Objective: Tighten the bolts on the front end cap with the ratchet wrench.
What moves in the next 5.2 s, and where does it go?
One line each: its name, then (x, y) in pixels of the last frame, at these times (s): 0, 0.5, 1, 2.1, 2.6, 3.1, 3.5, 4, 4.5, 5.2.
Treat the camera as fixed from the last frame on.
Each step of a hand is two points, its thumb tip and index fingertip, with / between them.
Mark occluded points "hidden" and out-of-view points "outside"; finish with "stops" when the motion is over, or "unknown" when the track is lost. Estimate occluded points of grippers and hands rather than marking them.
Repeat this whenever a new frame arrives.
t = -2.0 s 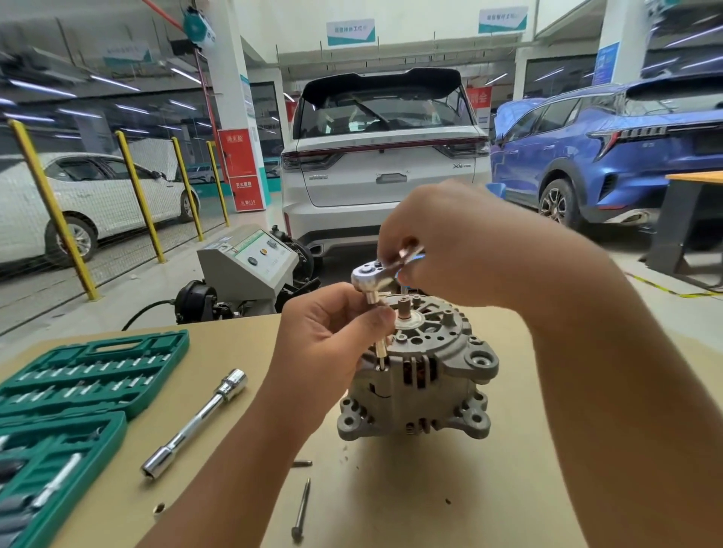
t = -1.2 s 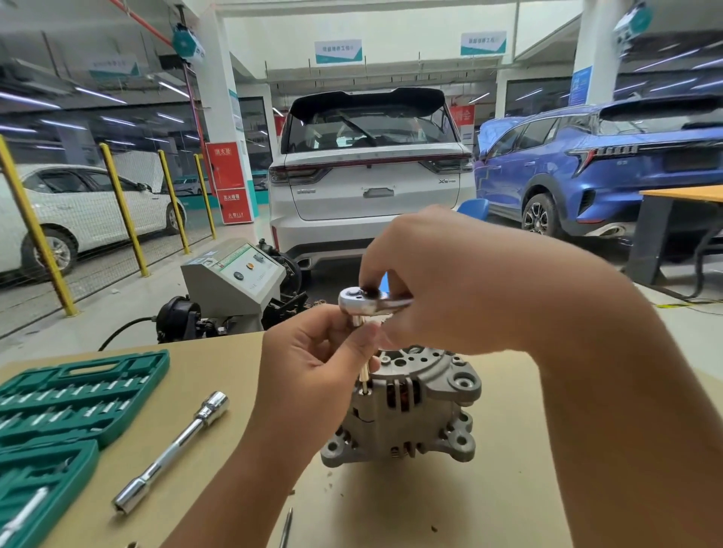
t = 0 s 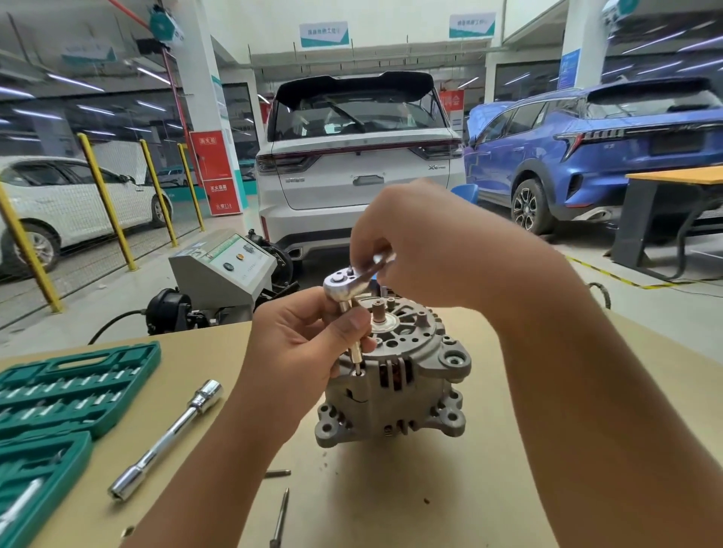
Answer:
ratchet wrench with dark green handle: (366, 276) (392, 277) (390, 265) (386, 265) (386, 255) (367, 263) (352, 269) (354, 276) (360, 274) (371, 268)
left hand: (363, 311)/(370, 309) (369, 304)/(369, 302) (361, 305)/(368, 303) (351, 295)/(361, 299) (348, 299)/(354, 303) (341, 319)/(345, 328) (371, 298)/(374, 309) (372, 303)/(372, 302) (373, 310)/(364, 314) (361, 311)/(373, 295)
right hand: (380, 269)/(346, 278) (383, 301)/(367, 277) (407, 271)/(399, 253) (412, 312)/(431, 288) (416, 268)/(401, 251) (319, 298)/(332, 283) (306, 299)/(330, 267) (321, 307)/(322, 273) (349, 276)/(316, 247) (374, 234)/(331, 259)

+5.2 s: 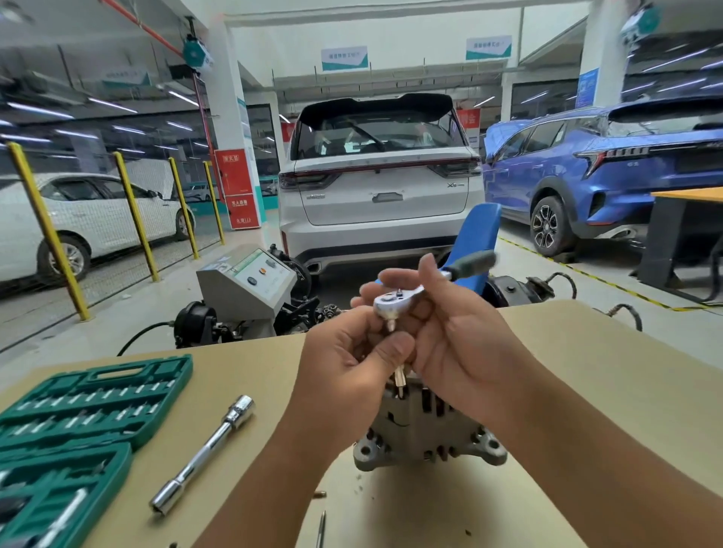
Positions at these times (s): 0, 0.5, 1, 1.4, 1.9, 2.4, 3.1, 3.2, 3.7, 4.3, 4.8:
ratchet wrench with dark green handle: (418, 293) (433, 300) (454, 299) (457, 284) (441, 277) (466, 293) (475, 309) (448, 294) (478, 302) (456, 283) (460, 292)
left hand: (408, 335)/(421, 320) (408, 322)/(419, 315) (421, 323)/(427, 309) (421, 332)/(425, 319) (426, 337)/(429, 325) (424, 335)/(432, 316) (428, 331)/(433, 325) (426, 333)/(436, 317) (437, 332)/(435, 322) (422, 327)/(426, 312) (418, 326)/(425, 308)
right hand: (422, 260)/(378, 283) (390, 321)/(382, 285) (411, 292)/(380, 279) (426, 276)/(387, 278) (434, 279)/(407, 276) (431, 281)/(397, 278) (431, 278)/(395, 286) (449, 262)/(401, 271) (412, 307)/(399, 296) (425, 285)/(399, 270) (421, 289)/(393, 286)

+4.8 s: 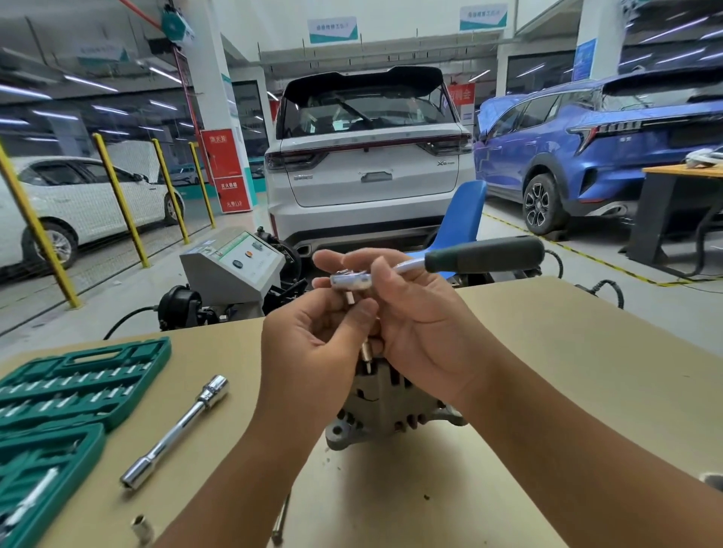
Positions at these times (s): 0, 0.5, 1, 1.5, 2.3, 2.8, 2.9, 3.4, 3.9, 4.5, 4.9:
ratchet wrench with dark green handle: (409, 266) (433, 282) (449, 252) (437, 268) (428, 270) (398, 257) (418, 268) (403, 256) (423, 282) (415, 277) (417, 260)
left hand: (370, 301)/(377, 283) (366, 310)/(377, 293) (398, 337)/(402, 337) (384, 326)/(390, 307) (384, 319)/(387, 306) (372, 311)/(378, 285) (371, 308)/(378, 290) (367, 309)/(377, 293) (373, 308)/(384, 297) (366, 301)/(376, 297) (363, 308)/(370, 301)
right hand: (367, 262)/(339, 260) (389, 238)/(337, 240) (404, 206)/(359, 239) (378, 223)/(339, 265) (365, 237)/(337, 276) (368, 279)/(359, 261) (366, 276)/(360, 265) (382, 254)/(354, 255) (370, 265)/(351, 267) (361, 287)/(353, 264) (390, 245)/(345, 243)

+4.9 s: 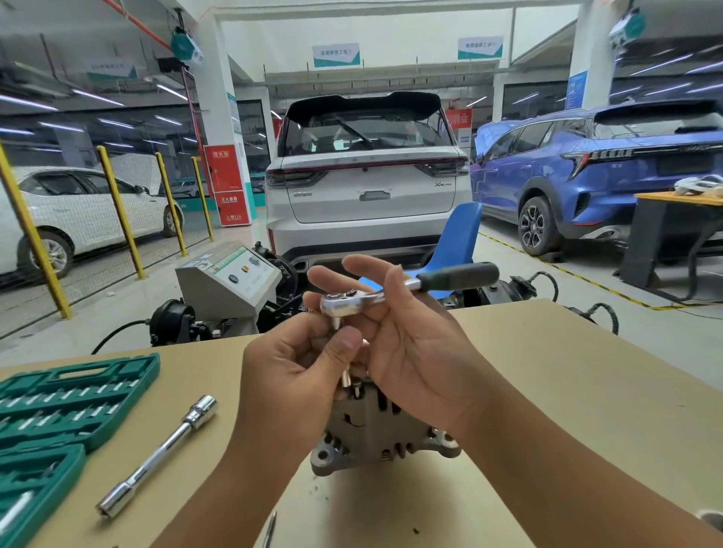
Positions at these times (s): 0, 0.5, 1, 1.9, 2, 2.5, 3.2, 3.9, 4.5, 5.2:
ratchet wrench with dark green handle: (409, 286) (402, 282) (398, 281) (413, 297) (382, 288) (403, 323) (428, 301) (413, 297) (425, 309) (425, 307)
left hand: (354, 333)/(362, 326) (375, 346)/(378, 328) (372, 341)/(372, 325) (371, 328)/(373, 333) (369, 330)/(373, 328) (373, 330)/(377, 335) (372, 335)/(372, 322) (370, 330)/(374, 324) (372, 336)/(381, 324) (367, 331)/(377, 325)
right hand: (383, 271)/(338, 267) (362, 284)/(338, 279) (371, 279)/(346, 287) (367, 288)/(338, 282) (381, 273)/(343, 274) (353, 322)/(335, 292) (373, 279)/(338, 283) (371, 287)/(333, 285) (366, 299)/(337, 297) (365, 290)/(332, 295)

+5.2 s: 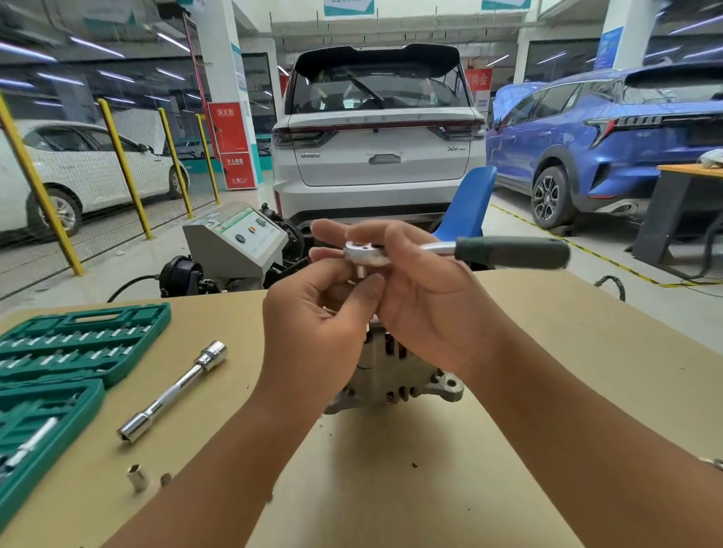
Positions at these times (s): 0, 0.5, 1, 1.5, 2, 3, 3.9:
ratchet wrench with dark green handle: (436, 249) (390, 233) (422, 241) (400, 239) (426, 246) (418, 237) (423, 232)
right hand: (377, 228)/(342, 234) (390, 220)/(349, 222) (367, 255)/(348, 240) (397, 216)/(353, 221) (358, 260)/(343, 241) (362, 241)/(342, 223) (393, 214)/(354, 222)

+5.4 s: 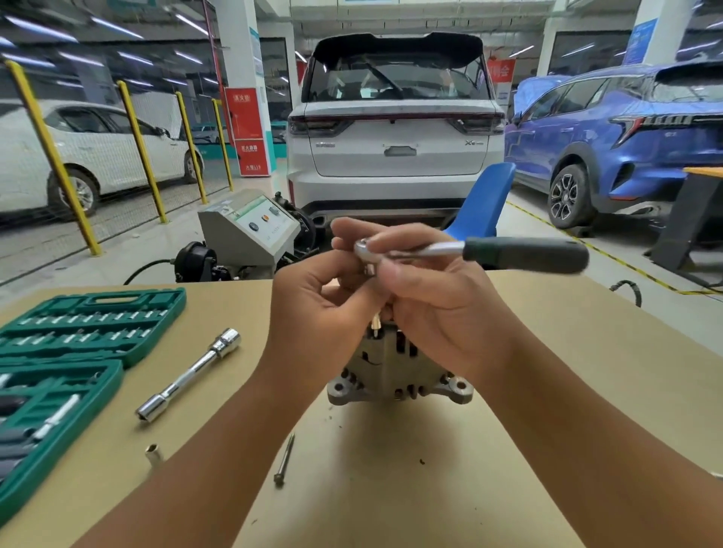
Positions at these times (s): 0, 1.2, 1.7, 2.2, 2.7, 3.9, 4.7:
ratchet wrench with dark green handle: (443, 249) (430, 241) (418, 238) (429, 249) (420, 243) (436, 243) (421, 259)
right hand: (378, 256)/(364, 241) (378, 250)/(362, 235) (413, 217)/(376, 228) (370, 252)/(355, 246) (417, 215)/(376, 221) (384, 229)/(363, 228) (359, 257)/(343, 251)

